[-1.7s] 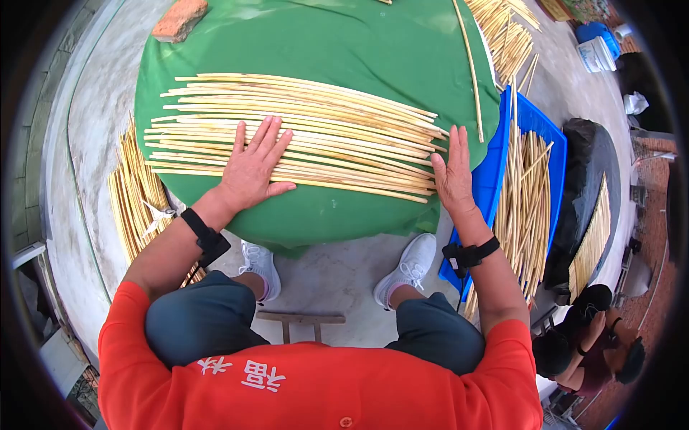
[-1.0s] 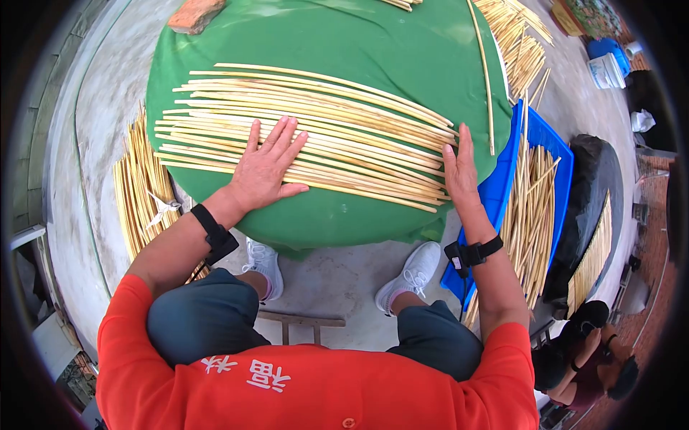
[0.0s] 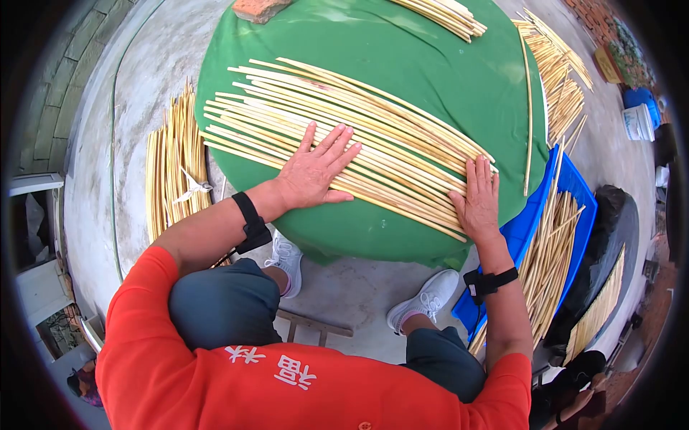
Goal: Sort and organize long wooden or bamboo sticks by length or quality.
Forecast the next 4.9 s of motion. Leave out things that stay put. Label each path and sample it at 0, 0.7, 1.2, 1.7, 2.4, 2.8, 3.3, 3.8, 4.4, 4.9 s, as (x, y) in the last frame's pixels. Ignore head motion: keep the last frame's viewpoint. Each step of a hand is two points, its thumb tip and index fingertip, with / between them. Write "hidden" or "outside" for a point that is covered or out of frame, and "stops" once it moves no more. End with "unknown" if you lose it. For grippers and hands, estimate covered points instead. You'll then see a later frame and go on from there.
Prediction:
pair of bamboo sticks: hidden hidden hidden hidden hidden (384, 98) (380, 100) (398, 91) (390, 101) (424, 81)
right hand: (452, 188)/(471, 158) (469, 153)/(471, 147) (529, 211)/(536, 194) (516, 317)/(526, 298) (449, 122)/(453, 123) (409, 136)/(413, 133) (414, 137)/(411, 135) (421, 118)/(429, 116) (417, 127)/(429, 121) (452, 105)/(452, 95)

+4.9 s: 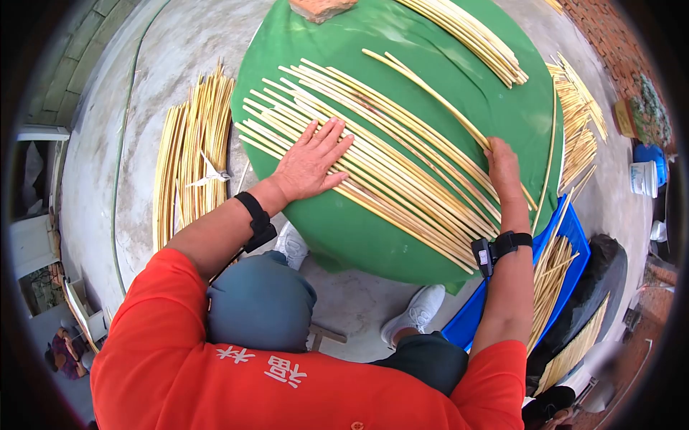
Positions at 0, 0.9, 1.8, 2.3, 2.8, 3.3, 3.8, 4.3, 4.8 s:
row of bamboo sticks: (375, 159) (379, 158) (402, 165) (398, 165) (397, 163) (396, 159) (399, 163) (416, 166) (416, 166)
pair of bamboo sticks: (461, 116) (456, 122) (456, 122) (456, 122) (456, 122) (456, 122) (456, 122) (452, 124) (552, 175)
single bamboo stick: (552, 153) (552, 153) (552, 153) (552, 153) (552, 153) (552, 153) (552, 153) (552, 153) (553, 178)
right hand: (485, 148)/(487, 139) (414, 180)/(434, 140) (421, 209)/(448, 167) (426, 235)/(454, 199) (431, 225)/(460, 189) (429, 220)/(459, 187) (437, 231)/(461, 197) (502, 182)/(508, 173) (538, 214)/(545, 221)

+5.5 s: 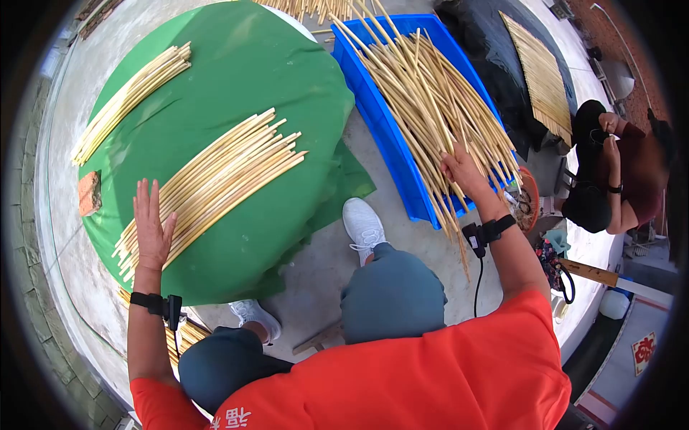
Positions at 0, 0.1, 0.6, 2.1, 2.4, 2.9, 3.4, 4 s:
pair of bamboo sticks: (415, 81) (428, 108) (286, 119) (428, 111) hidden hidden hidden hidden
single bamboo stick: (409, 84) (422, 108) (279, 124) (418, 112) hidden hidden hidden hidden
heap of unsorted bamboo sticks: (433, 113) (433, 113) (433, 113) (433, 113) (442, 125) (438, 116) stops
left hand: (172, 208)/(154, 177) (183, 205)/(170, 168) (344, 139)/(345, 132) (320, 194)/(326, 162) (277, 219)/(285, 188) unknown
right hand: (441, 150)/(440, 154) (443, 167)/(444, 172) (373, 231)/(373, 218) (441, 166)/(449, 165) (443, 156)/(448, 141) (436, 141)/(431, 131) (440, 143)/(436, 132) (417, 159)/(431, 142)

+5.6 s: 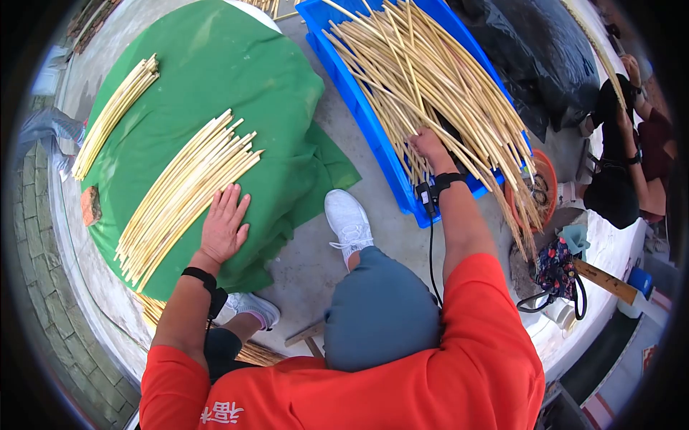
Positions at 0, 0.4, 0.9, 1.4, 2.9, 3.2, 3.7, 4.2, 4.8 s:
heap of unsorted bamboo sticks: (431, 91) (433, 93) (432, 89) (430, 83) outside stops
handful of long bamboo sticks: hidden hidden hidden (391, 92) (465, 185) (417, 266) (143, 429) (207, 405) hidden
left hand: (245, 224)/(247, 193) (245, 224)/(248, 192) (245, 224)/(248, 192) (245, 225)/(248, 193) (176, 369)/(174, 361) (247, 377)/(242, 368) outside/(162, 427) (224, 406)/(231, 405) (226, 397)/(228, 398)
right hand: (404, 133)/(410, 135) (404, 142)/(406, 146) (395, 143)/(403, 138) (391, 143)/(400, 141) (502, 243)/(505, 247) (510, 314)/(523, 305) outside (254, 316)/(254, 293) (268, 321)/(270, 297)

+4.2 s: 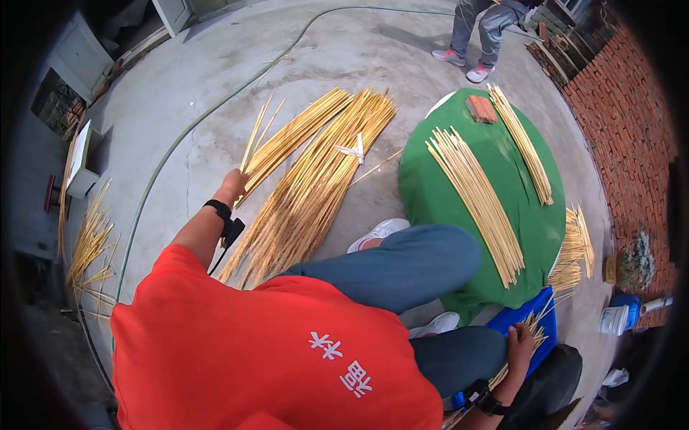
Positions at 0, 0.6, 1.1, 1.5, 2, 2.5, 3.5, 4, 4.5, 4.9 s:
three thin bamboo sticks: hidden (298, 149) (525, 236) (528, 274) (544, 225) (578, 209) (505, 177) (495, 176) (501, 184) (524, 185)
left hand: (252, 172)/(246, 179) (273, 185)/(264, 183) (442, 244)/(434, 248) (462, 259)/(453, 252) (499, 173)/(495, 166) (535, 234)/(536, 219) (497, 161)/(491, 170) (491, 198)/(501, 190) (489, 201)/(497, 185) unknown
right hand: (512, 323)/(514, 321) (510, 330)/(511, 327) (553, 282)/(545, 268) (556, 277)/(550, 266) (573, 250)/(568, 248) (586, 195)/(578, 197) (519, 226)/(520, 223) (512, 223)/(513, 217) (519, 234)/(521, 229) (528, 244)/(530, 240)

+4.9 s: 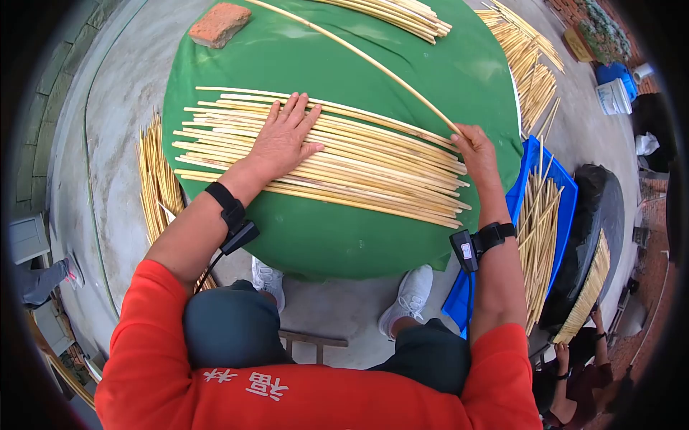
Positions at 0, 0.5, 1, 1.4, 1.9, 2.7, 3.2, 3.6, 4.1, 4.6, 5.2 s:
three thin bamboo sticks: (361, 56) (358, 93) (383, 82) (496, 73) (350, 49) (327, 107) (350, 116) (344, 116) (335, 110) stops
right hand: (452, 135)/(452, 124) (445, 148)/(447, 141) (469, 147)/(471, 145) (499, 159)/(498, 161) (447, 133)/(446, 115) (432, 138)/(419, 127) (462, 133)/(462, 126) (445, 149)/(446, 140) (449, 151)/(451, 143) (449, 150)/(452, 145) (452, 144)/(453, 141)

